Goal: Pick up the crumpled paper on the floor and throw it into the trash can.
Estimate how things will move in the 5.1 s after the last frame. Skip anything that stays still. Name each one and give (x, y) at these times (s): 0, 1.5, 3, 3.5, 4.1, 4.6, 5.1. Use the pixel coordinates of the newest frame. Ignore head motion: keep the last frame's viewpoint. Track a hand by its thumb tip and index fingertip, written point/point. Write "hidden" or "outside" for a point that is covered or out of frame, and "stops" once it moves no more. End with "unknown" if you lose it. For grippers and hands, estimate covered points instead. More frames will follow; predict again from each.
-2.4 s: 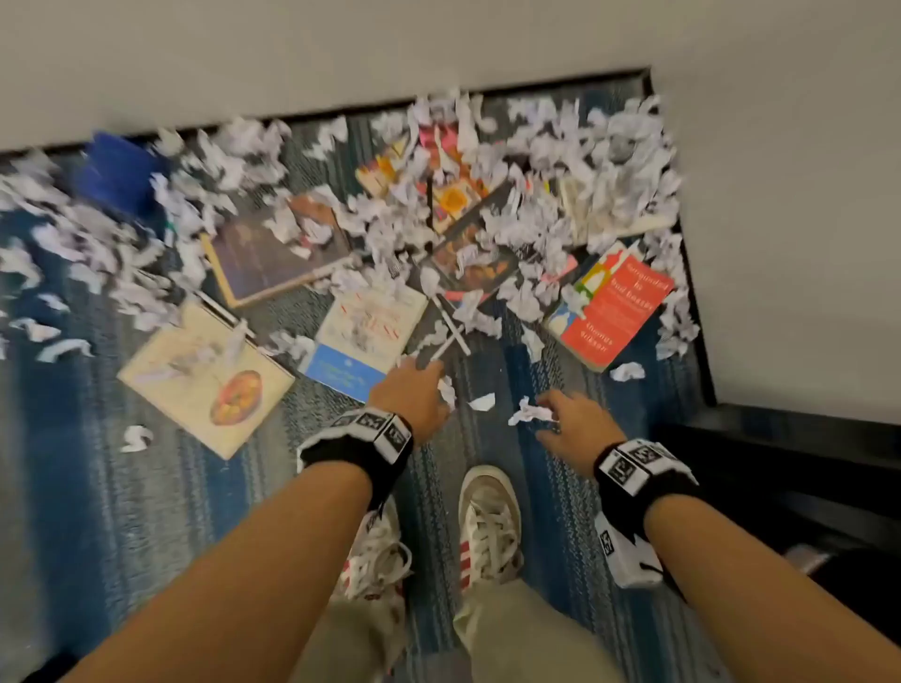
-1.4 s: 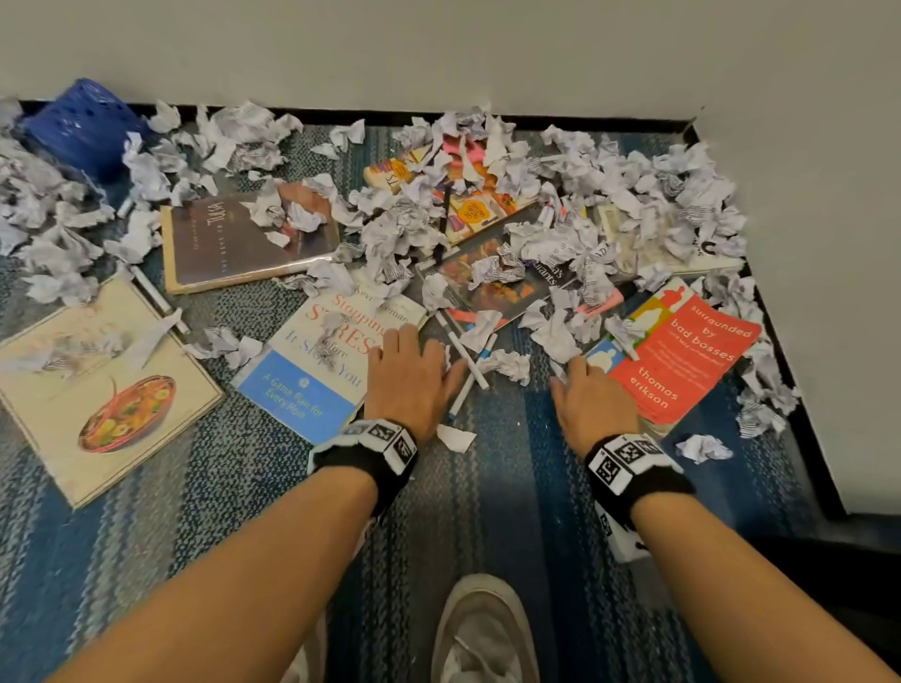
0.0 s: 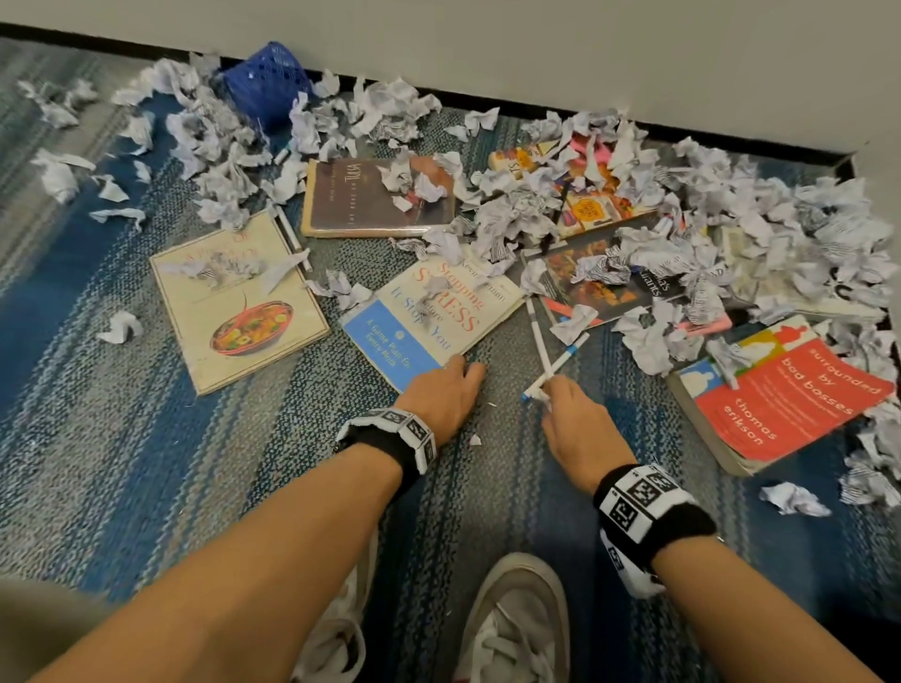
bunch of crumpled white paper: (541, 396) (785, 497) (855, 336) outside hidden hidden outside
left hand: (467, 386)/(468, 374) (618, 340)/(613, 320) (689, 316)/(683, 304) (846, 258)/(819, 260) unknown
right hand: (546, 407)/(544, 395) (762, 477)/(793, 495) (847, 349)/(866, 341) outside unknown

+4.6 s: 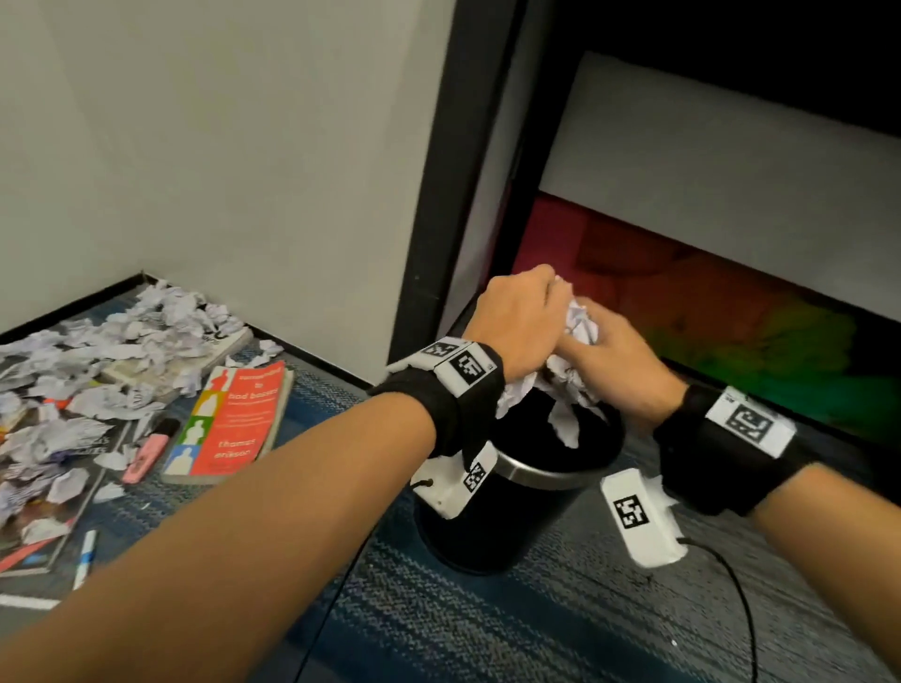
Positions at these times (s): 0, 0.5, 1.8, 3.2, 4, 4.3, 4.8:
bunch of crumpled white paper: (563, 363) (520, 454) hidden hidden hidden hidden hidden
bunch of crumpled white paper: hidden hidden (21, 454) (88, 413) (134, 424) (109, 447) (88, 444)
left hand: (561, 283)/(552, 317) (527, 369)/(520, 371) outside (63, 457)/(57, 441) outside (29, 505)/outside (88, 472)/(60, 460)
right hand: (539, 333)/(537, 319) (545, 380)/(530, 359) (73, 478)/(78, 425) (87, 427)/(104, 388) (116, 397)/(119, 394) (136, 445)/(129, 428) (89, 444)/(107, 433)

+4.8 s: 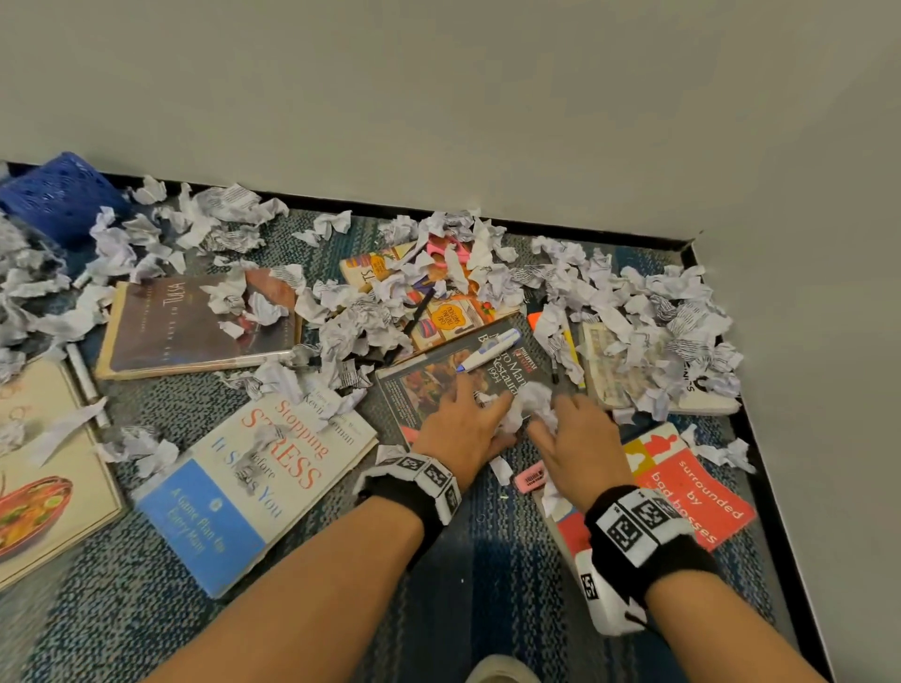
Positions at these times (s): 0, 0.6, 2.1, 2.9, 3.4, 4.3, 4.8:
bunch of crumpled white paper: (527, 407) (493, 445) (700, 423) (647, 343) (644, 370) hidden hidden
left hand: (505, 431)/(500, 395) (432, 454)/(419, 419) (532, 438)/(569, 423) (631, 385)/(625, 363) (615, 365)/(610, 348) unknown
right hand: (531, 417)/(545, 412) (492, 456)/(503, 446) (690, 428)/(727, 430) (639, 350)/(664, 317) (660, 378)/(680, 375) unknown

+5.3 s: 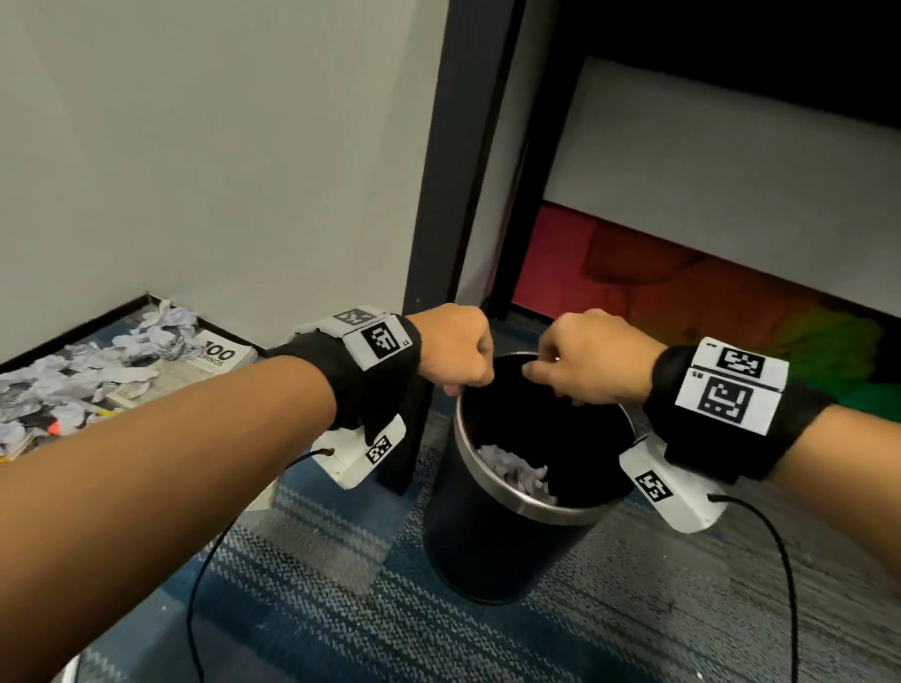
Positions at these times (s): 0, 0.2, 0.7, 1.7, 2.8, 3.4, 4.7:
bunch of crumpled white paper: (120, 355) (120, 355) (120, 355) (120, 355) (101, 360) (100, 365) (222, 354)
left hand: (485, 379)/(485, 388) (380, 361)/(375, 367) (159, 429)/(168, 412) (139, 449)/(185, 400) (101, 395)/(72, 391) (80, 366)/(58, 354) (243, 347)/(214, 365)
right hand: (521, 368)/(555, 385) (411, 349)/(444, 358) (116, 350)/(158, 338) (243, 378)/(250, 373) (121, 323)/(145, 326) (117, 370)/(119, 352) (239, 342)/(251, 324)

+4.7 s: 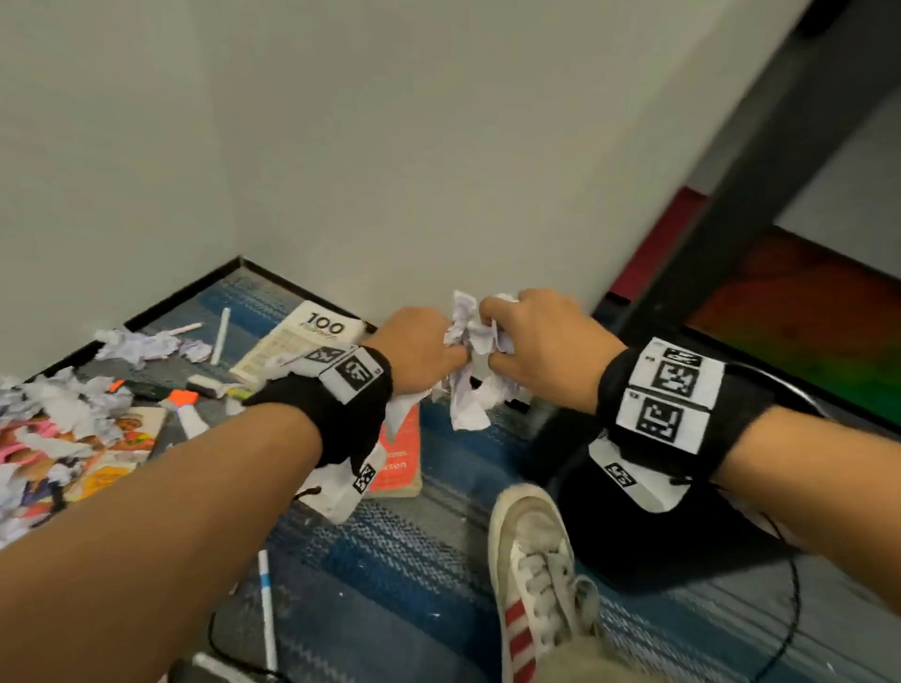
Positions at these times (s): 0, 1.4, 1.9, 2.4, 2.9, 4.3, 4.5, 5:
bunch of crumpled white paper: (474, 359) (804, 502) hidden hidden hidden hidden hidden hidden
left hand: (468, 347)/(445, 366) (750, 386)/(747, 384) (391, 402)/(378, 393) (195, 439)/(178, 424) (266, 415)/(246, 403) (248, 384)/(244, 382) (202, 360)/(195, 370) outside/(3, 408)
right hand: (486, 345)/(489, 324) (780, 395)/(769, 389) (440, 343)/(452, 330) (285, 370)/(270, 350) (316, 369)/(311, 362) (261, 347)/(265, 345) (245, 347)/(254, 346) (174, 365)/(107, 355)

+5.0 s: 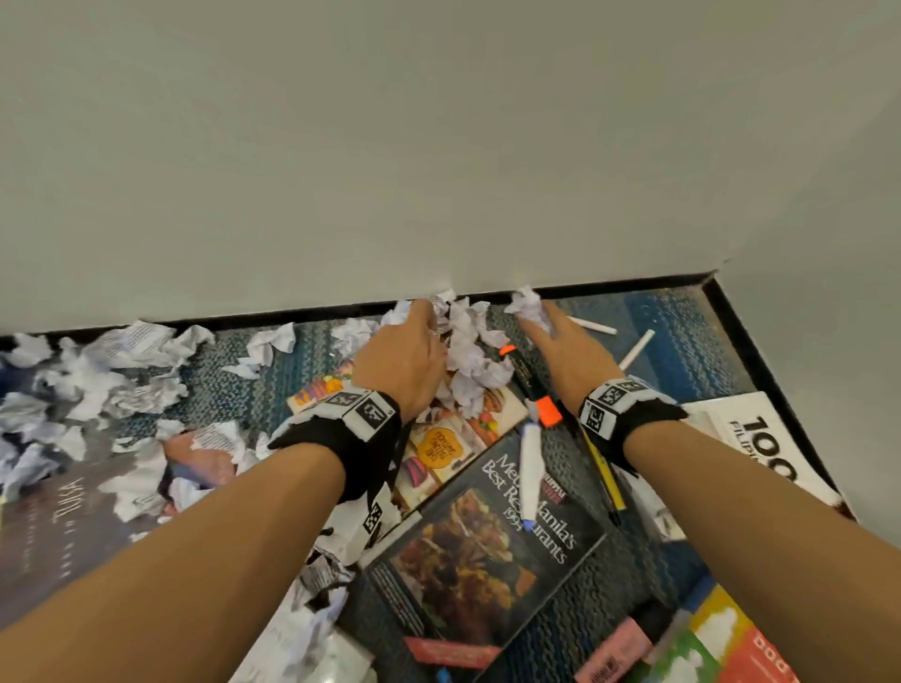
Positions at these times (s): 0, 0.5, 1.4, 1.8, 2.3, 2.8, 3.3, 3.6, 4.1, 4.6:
bunch of crumpled white paper: (467, 345) (449, 336) (532, 327) (480, 330) (517, 331) (505, 400) (526, 394) (540, 402) (811, 508) hidden
left hand: (431, 328)/(431, 329) (501, 370)/(442, 344) (436, 345)/(410, 331) (414, 316)/(387, 306) (454, 381)/(432, 349) (431, 407)/(442, 381) (462, 397)/(451, 376) (460, 396)/(450, 377) (658, 459)/(640, 428) unknown
right hand: (562, 364)/(521, 314) (585, 335)/(589, 320) (529, 331)/(542, 328) (490, 342)/(476, 320) (505, 336)/(520, 339) (497, 410)/(504, 393) (534, 402)/(515, 367) (549, 408)/(547, 398) (767, 490)/(782, 501) unknown

